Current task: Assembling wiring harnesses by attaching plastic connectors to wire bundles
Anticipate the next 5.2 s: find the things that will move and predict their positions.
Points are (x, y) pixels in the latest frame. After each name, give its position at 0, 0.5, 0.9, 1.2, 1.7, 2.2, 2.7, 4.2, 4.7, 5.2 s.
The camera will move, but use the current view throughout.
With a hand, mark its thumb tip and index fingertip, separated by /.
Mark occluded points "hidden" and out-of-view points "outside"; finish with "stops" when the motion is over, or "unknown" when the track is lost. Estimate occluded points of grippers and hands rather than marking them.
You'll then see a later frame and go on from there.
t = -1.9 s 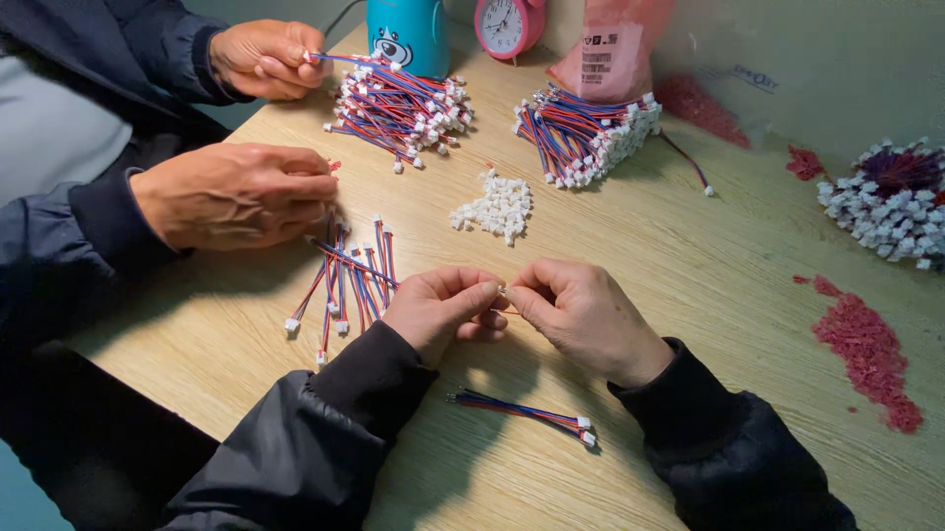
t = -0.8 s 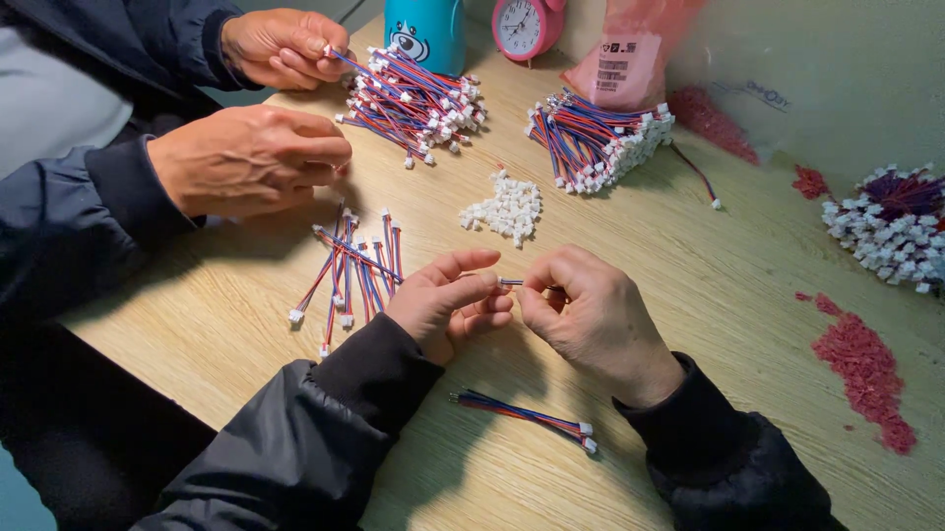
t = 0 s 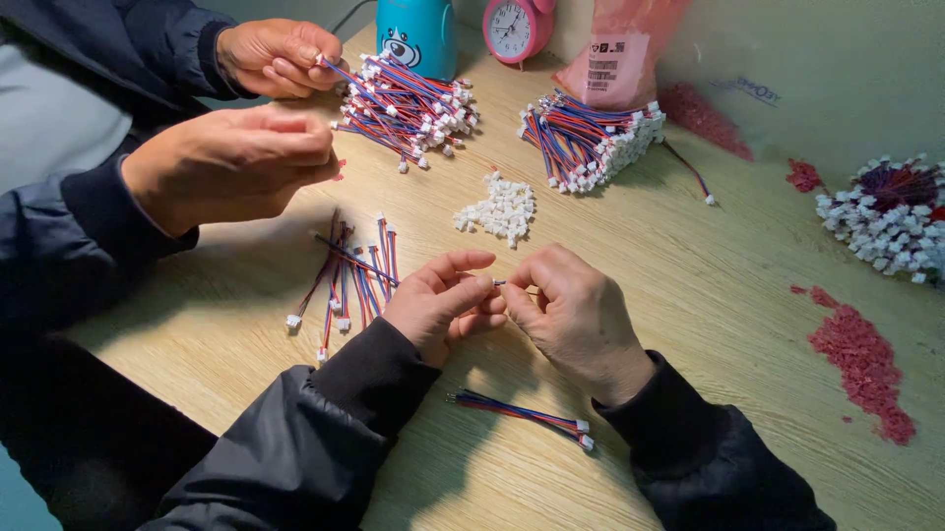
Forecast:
red, blue and black wire harness: (503, 285) (383, 249) (356, 286) hidden hidden hidden hidden hidden hidden hidden
red, blue and black wire harness: (523, 410) (523, 410) (524, 416) (532, 391) (545, 326) (578, 334) (562, 313) (520, 279) (515, 287) (518, 288)
left hand: (489, 279)/(489, 259) (328, 189)/(340, 189) (343, 219)/(335, 198) (484, 341)/(486, 315) (435, 310)/(448, 287) (547, 344)/(549, 332) (512, 323)/(510, 319) (510, 285)/(510, 283) (501, 287)/(501, 287) (501, 279)/(501, 283)
right hand: (511, 284)/(515, 295) (572, 419)/(579, 411) (574, 446)/(587, 434) (584, 423)/(585, 421) (610, 340)/(607, 343) (613, 338)/(608, 328) (630, 297)/(646, 266) (534, 279)/(531, 280) (525, 282)/(526, 290) (530, 286)/(531, 294)

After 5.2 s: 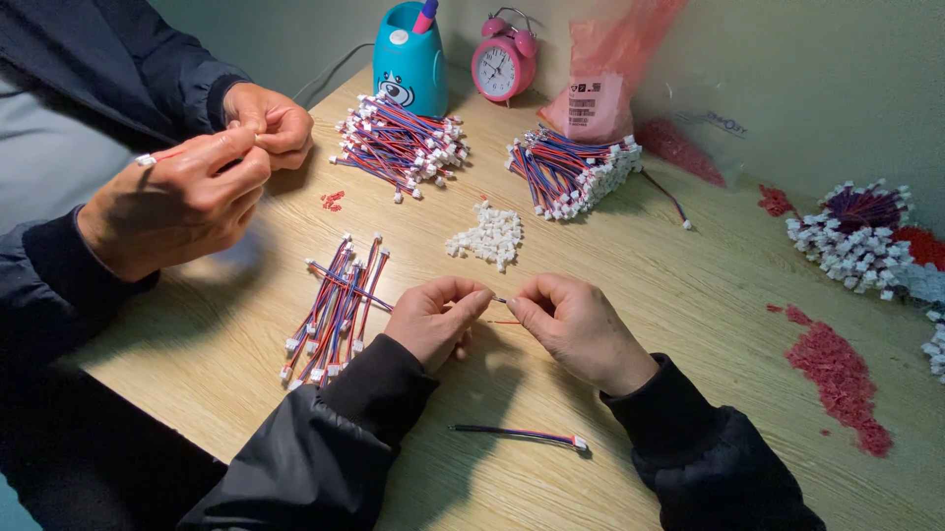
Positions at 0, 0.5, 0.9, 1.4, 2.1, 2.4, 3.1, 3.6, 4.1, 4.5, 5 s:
left hand: (489, 298)/(489, 302) (488, 301)/(486, 310) (443, 256)/(451, 237) (429, 288)/(440, 269) (479, 295)/(472, 290) (493, 308)/(485, 295) (497, 323)/(493, 300) (498, 325)/(494, 302) (491, 311)/(495, 296) stops
right hand: (515, 304)/(516, 311) (509, 317)/(511, 321) (518, 311)/(518, 315) (519, 315)/(517, 319) stops

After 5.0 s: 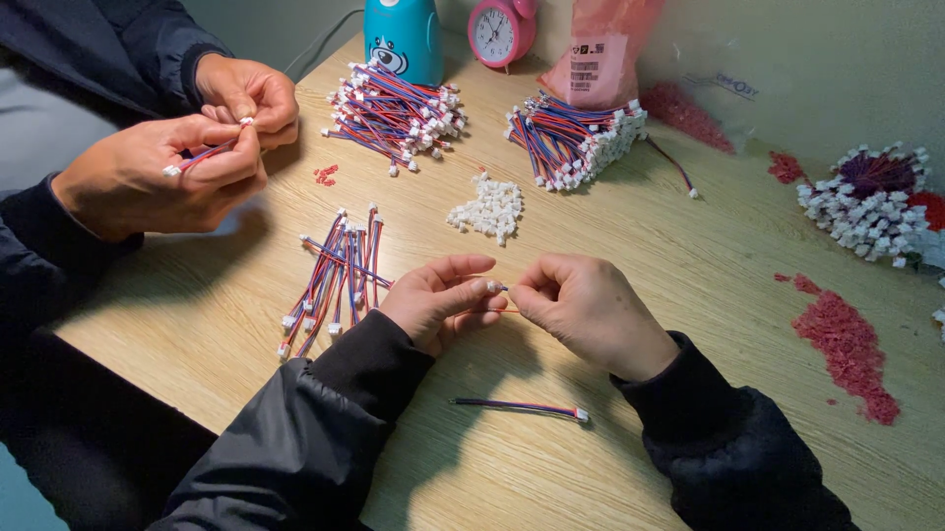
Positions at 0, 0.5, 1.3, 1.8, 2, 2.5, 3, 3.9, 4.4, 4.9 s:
right hand: (520, 296)/(522, 301) (519, 296)/(520, 298) (514, 300)/(521, 306) (505, 296)/(506, 298) (504, 283)/(496, 275) (496, 311)/(498, 306) (508, 287)/(519, 292) (513, 291)/(527, 298) stops

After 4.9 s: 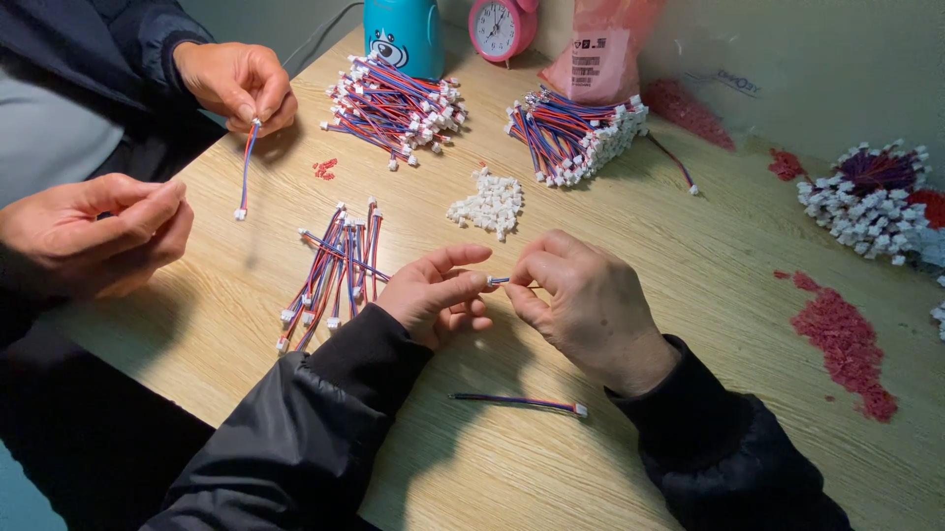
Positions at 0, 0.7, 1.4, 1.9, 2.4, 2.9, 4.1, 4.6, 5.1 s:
red, blue and black wire harness: (505, 282) (501, 283) (501, 285) (434, 275) hidden hidden hidden hidden hidden
red, blue and black wire harness: (520, 400) (520, 400) (520, 400) (520, 400) (520, 344) (526, 299) (511, 301) (505, 286) (503, 281)
small white plastic connector: (490, 280) (493, 281) (495, 284) (383, 242) hidden hidden hidden hidden hidden
left hand: (485, 281)/(486, 258) (491, 280)/(486, 251) (493, 283)/(491, 253) (379, 234)/(392, 222) (414, 243)/(423, 220) (500, 310)/(506, 313) (486, 304)/(488, 302) (489, 289)/(489, 281) (489, 279)/(493, 283)
right hand: (515, 285)/(528, 296) (509, 286)/(506, 282) (508, 287)/(508, 296) (531, 323)/(532, 315) (544, 352)/(563, 356) (589, 276)/(576, 277) (521, 298)/(521, 284) (523, 292)/(522, 299) (518, 283)/(514, 277)

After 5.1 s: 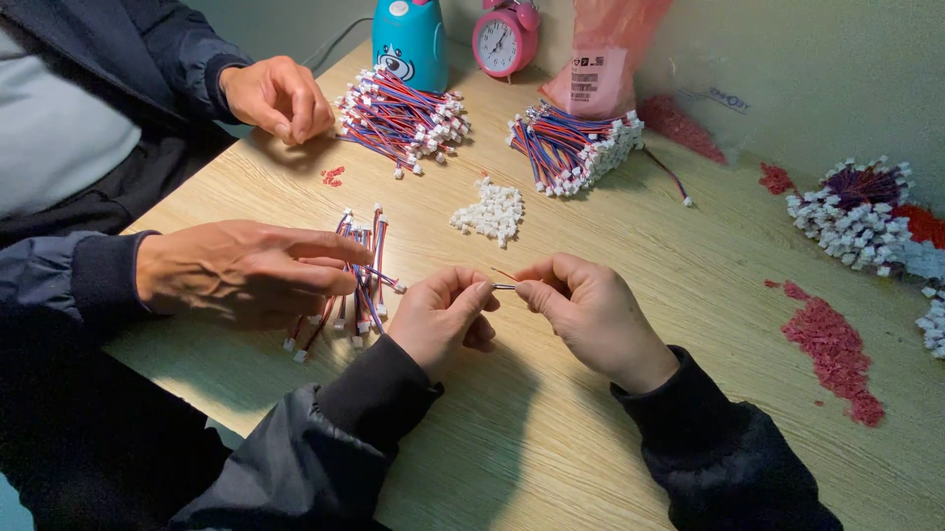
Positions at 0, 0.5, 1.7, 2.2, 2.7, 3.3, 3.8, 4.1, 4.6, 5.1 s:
red, blue and black wire harness: (505, 285) (496, 307) (515, 308) (515, 299) (510, 302) (510, 298) (511, 296) (509, 299) (511, 303) (515, 306)
left hand: (492, 283)/(495, 287) (484, 295)/(484, 301) (467, 257)/(461, 257) (485, 280)/(487, 283) (497, 291)/(496, 290) (496, 290)/(496, 287) (490, 284)/(494, 283) (486, 281)/(494, 285) (489, 282)/(497, 291) (493, 286)/(499, 295)
right hand: (520, 286)/(516, 281) (507, 307)/(503, 310) (522, 303)/(517, 304) (525, 296)/(527, 298) (518, 297)/(519, 303) (517, 291)/(517, 303) (523, 290)/(522, 301) (518, 299)/(522, 309) stops

